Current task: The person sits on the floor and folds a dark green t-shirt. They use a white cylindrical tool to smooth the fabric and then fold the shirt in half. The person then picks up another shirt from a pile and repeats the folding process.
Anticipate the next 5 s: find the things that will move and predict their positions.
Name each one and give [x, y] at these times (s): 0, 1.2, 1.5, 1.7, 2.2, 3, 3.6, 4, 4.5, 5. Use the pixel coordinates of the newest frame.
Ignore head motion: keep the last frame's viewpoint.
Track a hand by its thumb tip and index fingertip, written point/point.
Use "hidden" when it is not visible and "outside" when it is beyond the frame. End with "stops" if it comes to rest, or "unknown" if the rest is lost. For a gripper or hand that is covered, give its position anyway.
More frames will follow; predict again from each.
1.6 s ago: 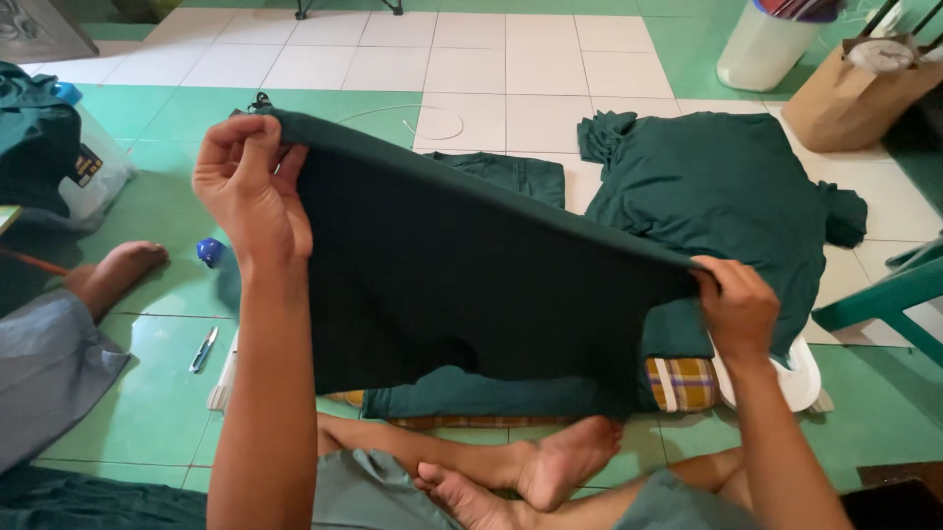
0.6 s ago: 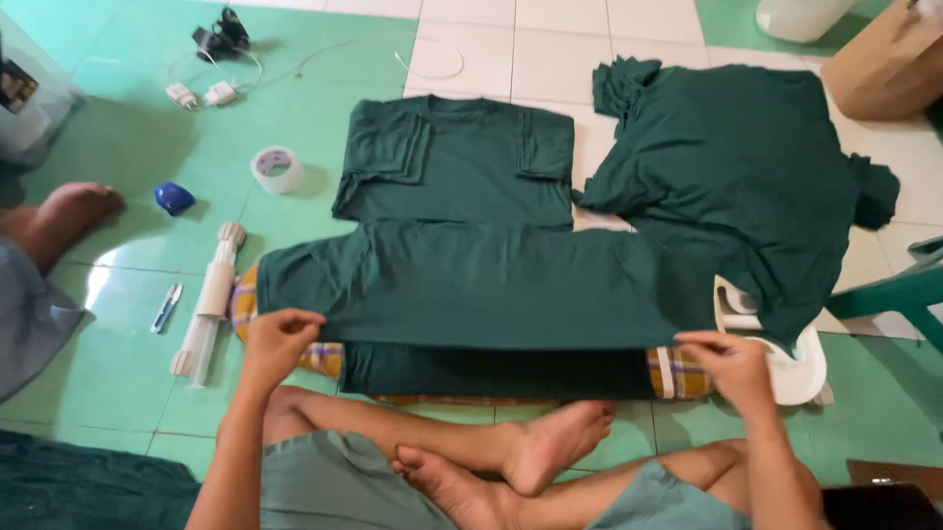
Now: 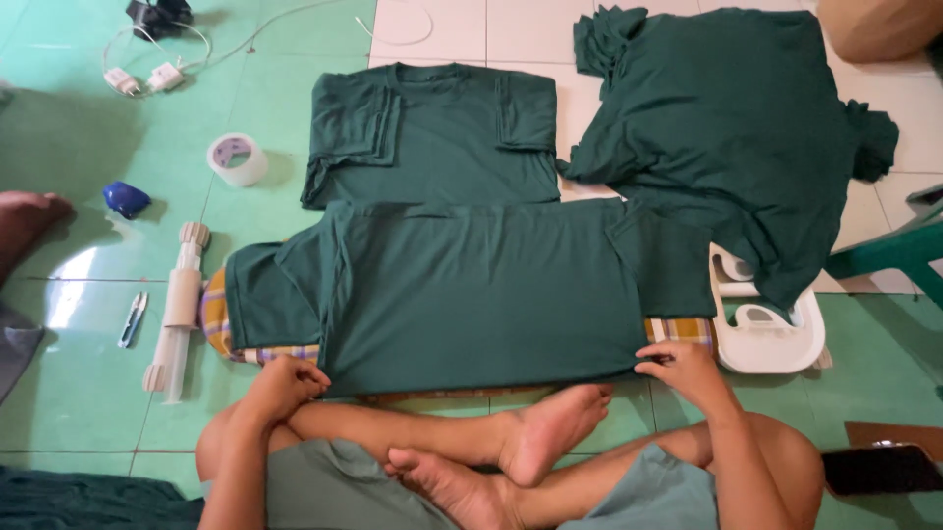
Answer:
left hand: [322, 390]/[329, 386] [307, 263]/[295, 253] [258, 283]/[250, 284] [274, 268]/[250, 267] [251, 281]/[218, 279] [344, 360]/[319, 365] [327, 376]/[316, 377] [320, 347]/[301, 356] [289, 235]/[253, 201] [249, 210]/[242, 215]
right hand: [636, 368]/[635, 358] [621, 245]/[630, 240] [704, 268]/[720, 268] [685, 260]/[707, 247] [687, 271]/[707, 263] [638, 362]/[650, 355] [639, 358]/[650, 346] [653, 335]/[682, 301] [561, 319]/[562, 296] [563, 315]/[563, 292]

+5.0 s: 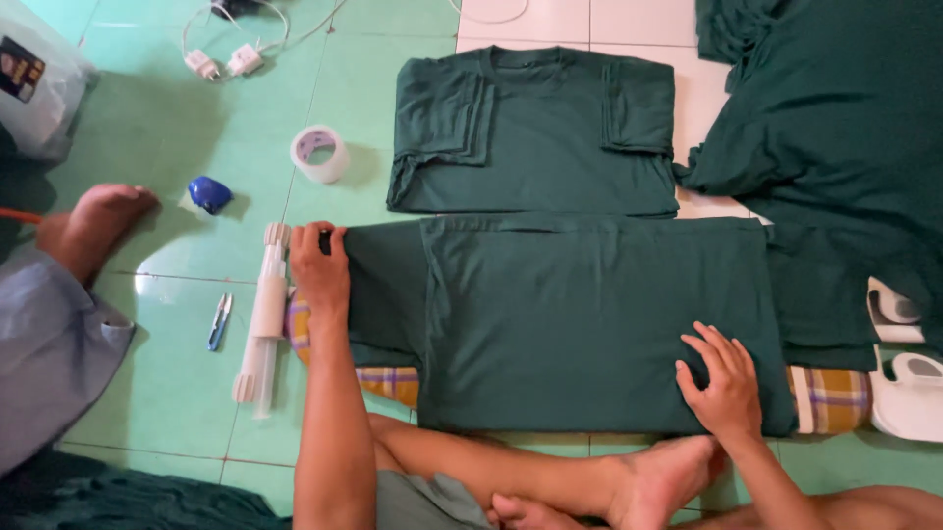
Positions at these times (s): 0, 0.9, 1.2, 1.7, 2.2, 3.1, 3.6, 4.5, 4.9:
left hand: [339, 228]/[332, 233] [414, 278]/[385, 256] [498, 338]/[480, 295] [466, 327]/[444, 290] [464, 329]/[446, 291] [461, 329]/[441, 293] stops
right hand: [683, 362]/[686, 336] [694, 364]/[785, 334] [726, 363]/[816, 316] [821, 355]/[865, 315] [781, 365]/[792, 359] [739, 343]/[769, 301] [744, 300]/[778, 267] [718, 296]/[739, 256] [807, 277]/[843, 270]

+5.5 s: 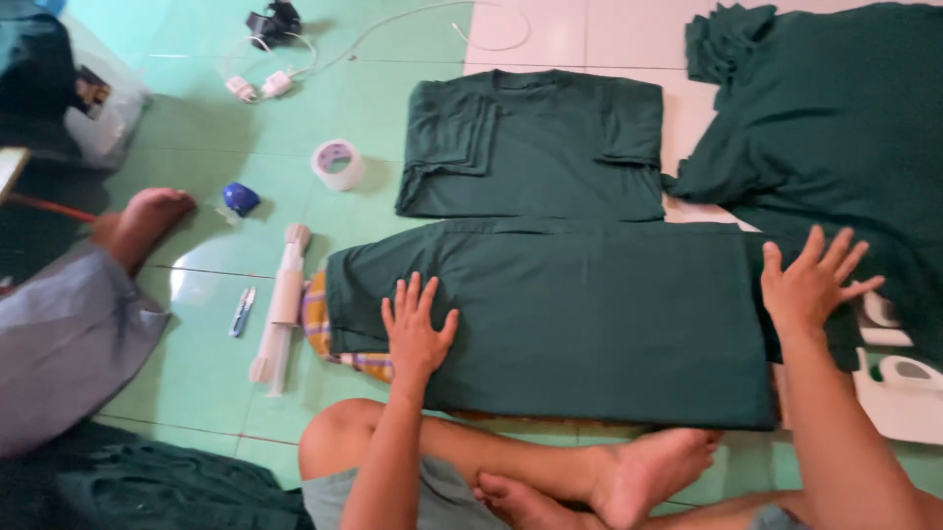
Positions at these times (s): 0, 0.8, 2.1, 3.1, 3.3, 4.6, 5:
white syringe-handled lint roller: [287, 302] [287, 302] [519, 309] [540, 269] [492, 283] stops
left hand: [454, 314]/[434, 279] [326, 285]/[275, 267] [509, 324]/[531, 303] [493, 289]/[484, 262] [478, 276]/[465, 251] [468, 291]/[466, 246] [461, 277]/[454, 247]
right hand: [772, 246]/[820, 229] [661, 321]/[677, 292] [548, 371]/[536, 354] [542, 323]/[550, 308] [537, 311]/[535, 325] [529, 260]/[525, 255] [490, 336]/[508, 324]

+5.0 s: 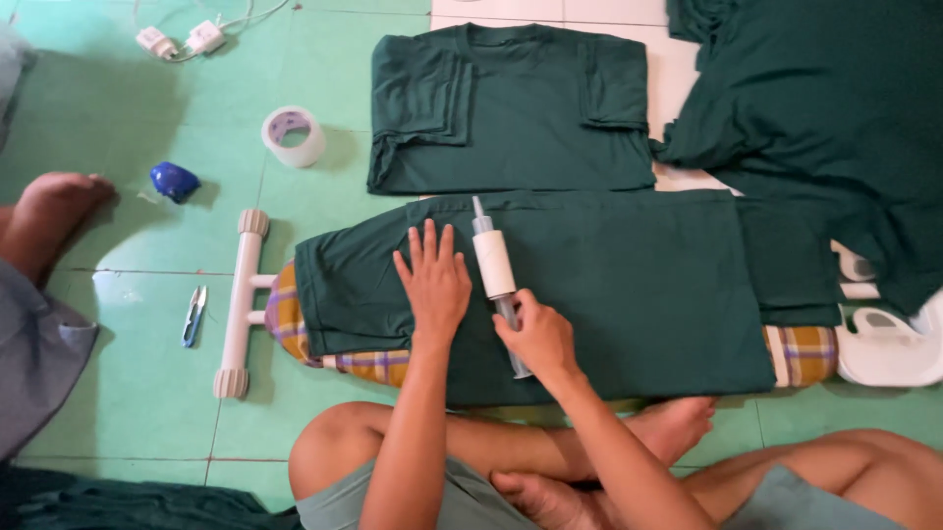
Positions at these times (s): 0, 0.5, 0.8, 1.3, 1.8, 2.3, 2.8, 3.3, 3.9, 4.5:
white syringe-handled lint roller: [495, 269] [475, 272] [515, 307] [594, 361] [595, 364] [592, 312] [585, 204] [564, 303] [549, 332] [549, 332]
left hand: [459, 260]/[448, 227] [441, 258]/[434, 224] [432, 254]/[416, 225] [465, 274]/[484, 258] [536, 396]/[531, 305] [523, 392]/[504, 287] [517, 392]/[504, 290] [473, 378]/[451, 275] [453, 325]/[451, 280] [486, 261]/[481, 235]
right hand: [495, 322]/[512, 307] [489, 328]/[494, 310] [553, 332]/[547, 315] [637, 365]/[629, 352] [632, 375]/[631, 357] [632, 320]/[625, 311] [618, 213]/[616, 201] [604, 314]/[601, 306] [625, 292]/[614, 284] [714, 201]/[712, 193]

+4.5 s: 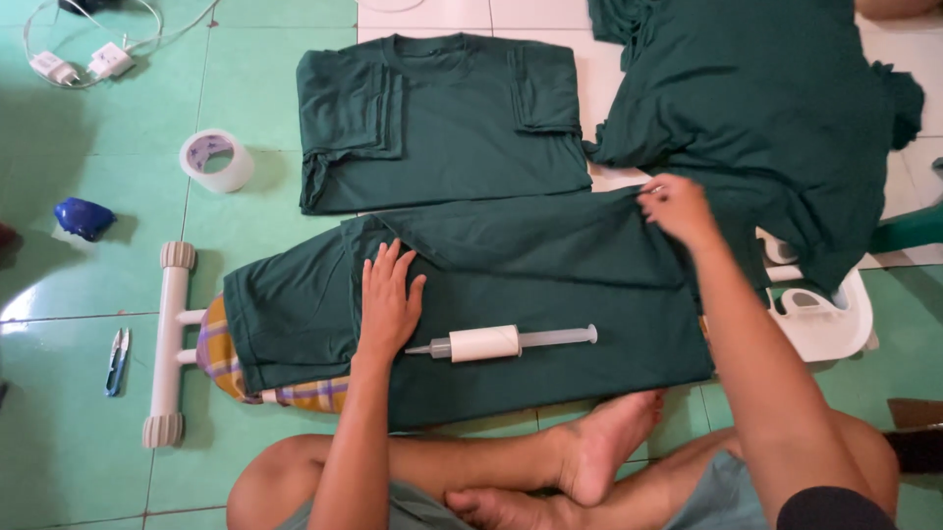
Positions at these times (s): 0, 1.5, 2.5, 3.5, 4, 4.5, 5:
white syringe-handled lint roller: [491, 343] [486, 341] [468, 218] [424, 333] [410, 243] [413, 182] [389, 282]
left hand: [422, 278]/[414, 252] [377, 269]/[384, 252] [531, 373]/[526, 310] [356, 364]/[304, 291] [367, 382]/[314, 287] [371, 380]/[317, 288] [353, 313]/[273, 287]
right hand: [642, 200]/[640, 192] [518, 343]/[514, 327] [501, 223]/[496, 211] [468, 335]/[462, 325] [447, 250]/[438, 236] [446, 202]/[448, 188] [424, 290]/[416, 276]

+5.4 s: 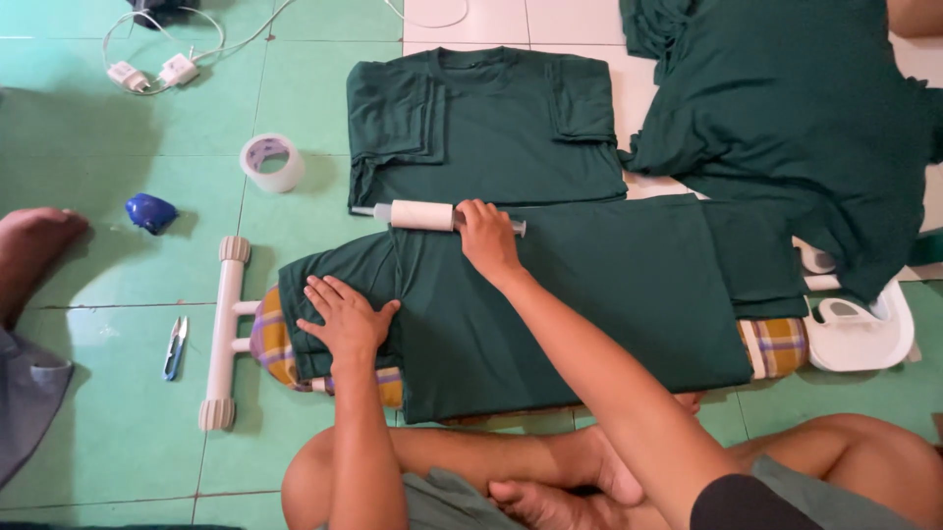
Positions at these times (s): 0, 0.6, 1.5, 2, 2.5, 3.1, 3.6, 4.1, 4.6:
white syringe-handled lint roller: [427, 216] [595, 316] [610, 222] [628, 175] [672, 331] [667, 324] [645, 228] [680, 165] [697, 276]
left hand: [396, 307]/[328, 281] [458, 293]/[462, 267] [588, 392]/[633, 387] [583, 394]/[628, 384] [580, 413]/[626, 381] [708, 405]/[759, 384] [707, 404]/[762, 386] [724, 406]/[753, 352] [713, 413]/[761, 362]
right hand: [461, 227]/[460, 214] [633, 328]/[628, 312] [643, 229]/[638, 218] [663, 195]/[663, 184] [722, 336]/[714, 325] [713, 328]/[703, 318] [684, 232]/[679, 224] [717, 190]/[717, 179] [752, 284]/[743, 273]

